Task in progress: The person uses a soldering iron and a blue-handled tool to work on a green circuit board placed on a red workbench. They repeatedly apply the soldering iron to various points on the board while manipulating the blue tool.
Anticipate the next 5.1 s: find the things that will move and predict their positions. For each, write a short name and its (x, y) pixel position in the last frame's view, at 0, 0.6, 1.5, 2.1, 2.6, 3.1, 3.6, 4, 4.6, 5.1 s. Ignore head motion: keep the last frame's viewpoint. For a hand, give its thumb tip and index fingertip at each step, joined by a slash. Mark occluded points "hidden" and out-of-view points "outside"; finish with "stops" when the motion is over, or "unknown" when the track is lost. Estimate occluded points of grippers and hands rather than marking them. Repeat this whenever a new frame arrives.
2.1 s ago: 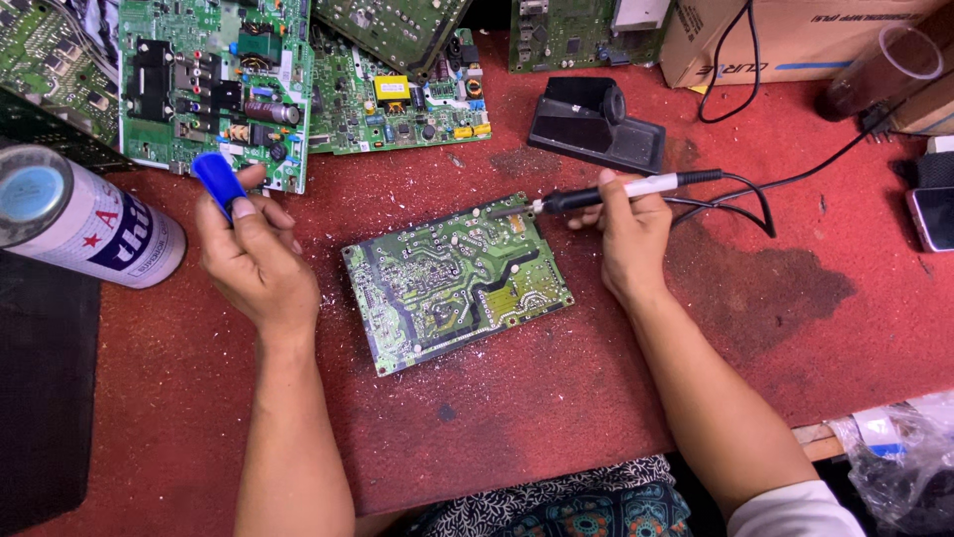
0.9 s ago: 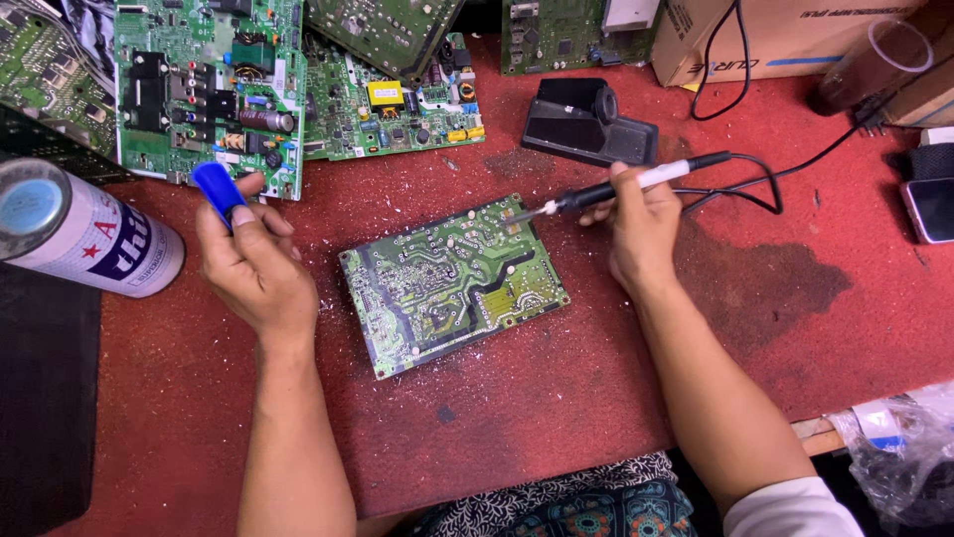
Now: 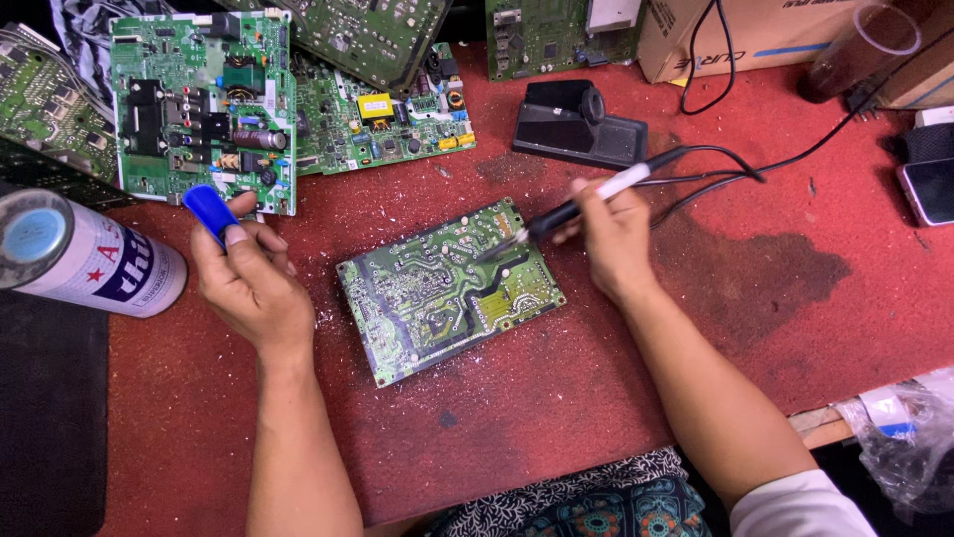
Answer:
black and white soldering iron: (589, 200) (602, 183) (573, 200) (570, 195) (558, 201) (572, 191) (567, 195) (568, 195) (550, 210) (550, 211)
blue and silver desoldering pump: (222, 225) (216, 227) (215, 229) (209, 230) (261, 235) (296, 231) (301, 224) (311, 223) (338, 223) (339, 224)
left hand: (235, 230)/(251, 201) (231, 232)/(248, 200) (228, 231)/(247, 201) (222, 232)/(238, 202) (259, 218)/(236, 184) (299, 218)/(280, 186) (305, 216)/(280, 182) (307, 214)/(288, 181) (341, 215)/(318, 180) (343, 217)/(323, 180)
right hand: (577, 183)/(573, 197) (597, 178)/(593, 170) (568, 203)/(571, 180) (569, 197)/(578, 171) (555, 199)/(562, 178) (569, 190)/(579, 170) (567, 194)/(572, 172) (569, 193)/(575, 172) (546, 210)/(552, 189) (544, 212)/(553, 190)

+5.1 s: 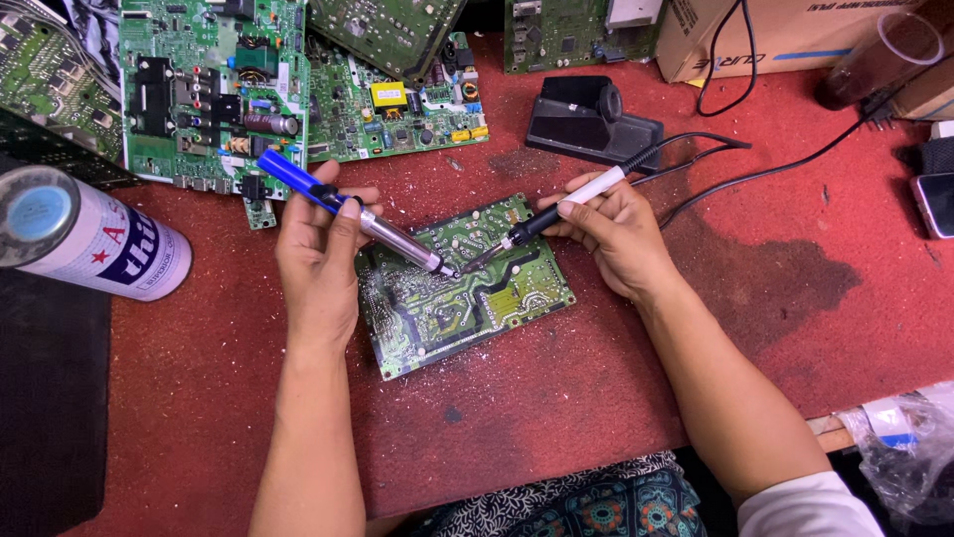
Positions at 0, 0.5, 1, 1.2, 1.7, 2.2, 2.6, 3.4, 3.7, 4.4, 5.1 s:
black and white soldering iron: (563, 207) (564, 218) (564, 223) (562, 224) (564, 224) (572, 218) (607, 201) (584, 214) (578, 220) (554, 231) (578, 212)
blue and silver desoldering pump: (350, 213) (354, 211) (353, 213) (352, 212) (357, 213) (361, 213) (404, 228) (214, 268) (203, 260) (209, 255) (201, 251)
left hand: (354, 206)/(334, 167) (357, 205)/(335, 166) (355, 204)/(334, 166) (358, 205)/(334, 167) (362, 207)/(341, 166) (366, 208)/(344, 166) (427, 237)/(415, 191) (161, 305)/(247, 254) (164, 256)/(204, 224) (191, 244)/(177, 201) (181, 245)/(199, 213)
right hand: (558, 207)/(567, 186) (549, 223)/(573, 194) (547, 227)/(574, 203) (544, 224)/(570, 207) (538, 225)/(571, 211) (541, 219)/(574, 215) (598, 187)/(618, 194) (568, 212)/(597, 210) (560, 218)/(588, 215) (533, 235)/(557, 221) (565, 206)/(586, 200)

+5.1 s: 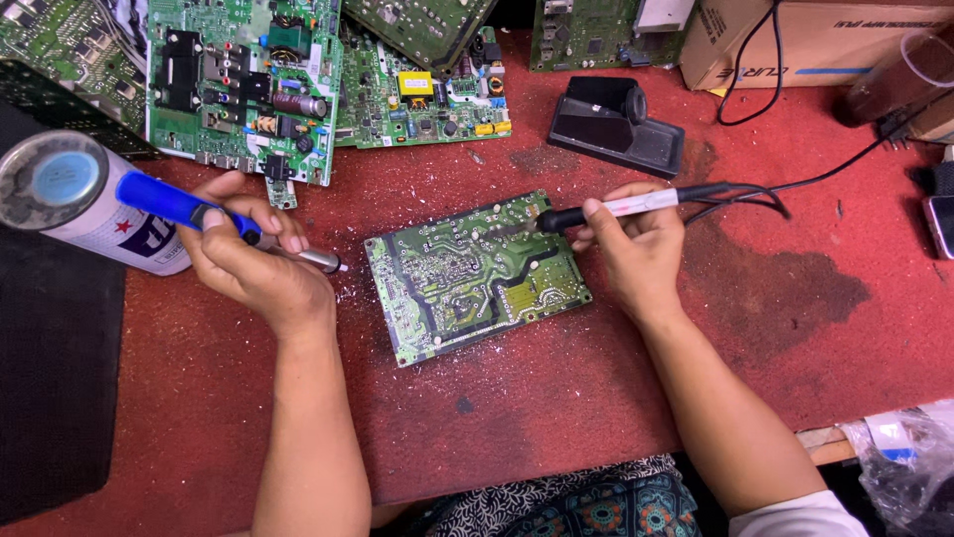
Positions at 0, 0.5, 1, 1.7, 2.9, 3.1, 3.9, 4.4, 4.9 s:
black and white soldering iron: (602, 210) (591, 219) (591, 220) (577, 280) (570, 277) (594, 254) (611, 213) (597, 211) (590, 215)
blue and silver desoldering pump: (232, 225) (249, 225) (246, 227) (301, 227) (366, 219) (370, 213) (317, 217) (239, 214) (364, 214)
left hand: (214, 218)/(232, 187) (231, 213)/(251, 184) (230, 215)/(248, 184) (276, 219)/(297, 182) (338, 216)/(359, 179) (349, 213)/(369, 177) (267, 219)/(339, 193) (237, 202)/(252, 179) (375, 209)/(366, 220)
right hand: (590, 204)/(610, 199) (578, 211)/(597, 206) (576, 216)/(596, 208) (542, 272)/(569, 269) (543, 266)/(561, 266) (573, 249)/(590, 249) (611, 201)/(615, 205) (596, 197)/(596, 200) (586, 200)/(589, 203)

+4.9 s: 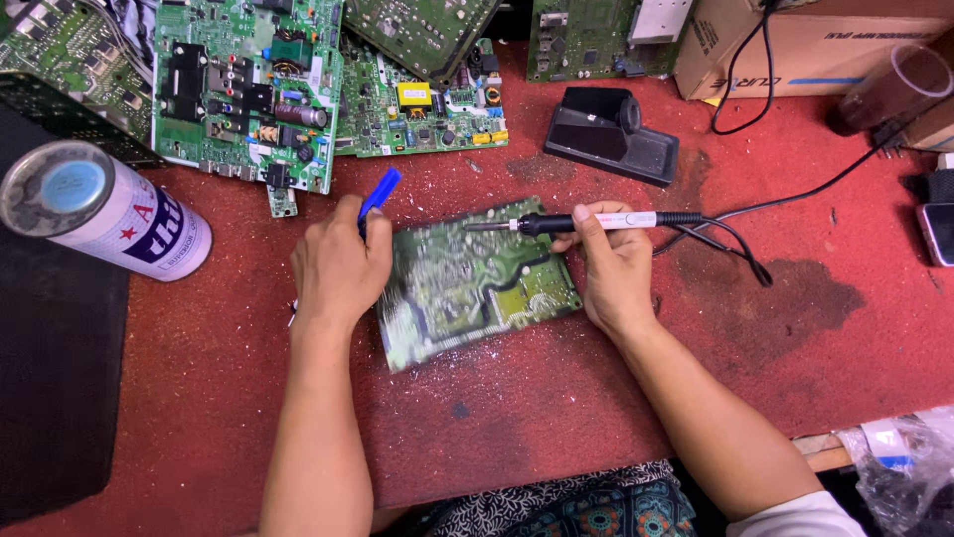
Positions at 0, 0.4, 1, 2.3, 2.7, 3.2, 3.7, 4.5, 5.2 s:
black and white soldering iron: (584, 222) (572, 241) (550, 254) (544, 263) (550, 264) (547, 264) (546, 266) (539, 290) (585, 248)
blue and silver desoldering pump: (362, 221) (354, 207) (290, 214) (324, 214) (324, 214) (326, 212) (325, 212) (327, 213) (386, 212)
green circuit board with solder traces: (470, 283) (472, 308) stops
left hand: (373, 216)/(364, 227) (357, 209)/(371, 210) (254, 206)/(286, 168) (298, 208)/(324, 176) (301, 209)/(325, 176) (303, 207)/(326, 174) (302, 208)/(325, 175) (304, 208)/(327, 176) (415, 216)/(395, 176)
right hand: (581, 208)/(583, 211) (562, 229)/(568, 229) (531, 250)/(544, 242) (528, 260)/(541, 257) (534, 260)/(544, 258) (535, 260)/(547, 258) (533, 263)/(546, 258) (512, 286)/(532, 284) (562, 245)/(581, 246)

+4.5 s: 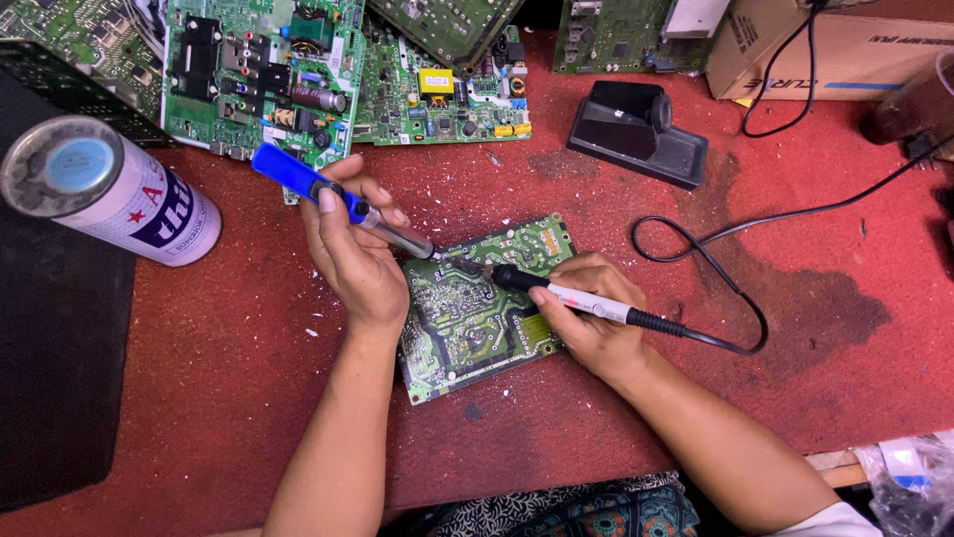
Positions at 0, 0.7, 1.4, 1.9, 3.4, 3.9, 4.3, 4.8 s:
black and white soldering iron: (563, 294) (613, 252) (600, 259) (580, 270) (575, 283) (576, 276) stops
blue and silver desoldering pump: (347, 204) (408, 206) (291, 221) (267, 219) (350, 218) stops
left hand: (324, 198)/(348, 164) (439, 211)/(419, 167) (269, 219)/(339, 227) (251, 208)/(232, 171) (339, 210)/(349, 173) stops
right hand: (534, 288)/(556, 287) (589, 247)/(609, 249) (577, 255)/(598, 251) (555, 272)/(574, 263) (547, 277)/(566, 274) (553, 270)/(569, 271) stops

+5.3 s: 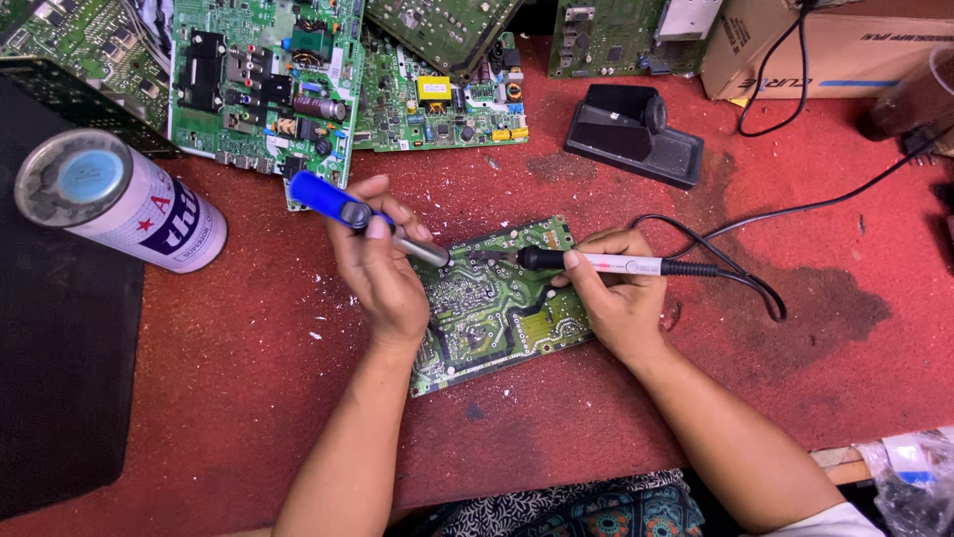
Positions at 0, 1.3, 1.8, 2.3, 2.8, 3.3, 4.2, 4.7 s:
black and white soldering iron: (590, 263) (615, 248) (615, 246) (591, 237) (589, 246) stops
blue and silver desoldering pump: (373, 222) (283, 225) (266, 234) (280, 229) (312, 227) (319, 226) (339, 230) (356, 231)
left hand: (376, 220)/(377, 183) (269, 224)/(286, 176) (250, 227)/(213, 185) (239, 226)/(244, 179) (273, 211)/(309, 183) (277, 211)/(318, 182) (298, 214)/(341, 185) (324, 219)/(364, 191)
right hand: (562, 253)/(577, 259) (593, 242)/(610, 242) (594, 241)/(611, 239) (589, 225)/(586, 229) (577, 235)/(577, 238) (581, 232)/(584, 239) (579, 236)/(581, 239) (577, 240)/(581, 244)

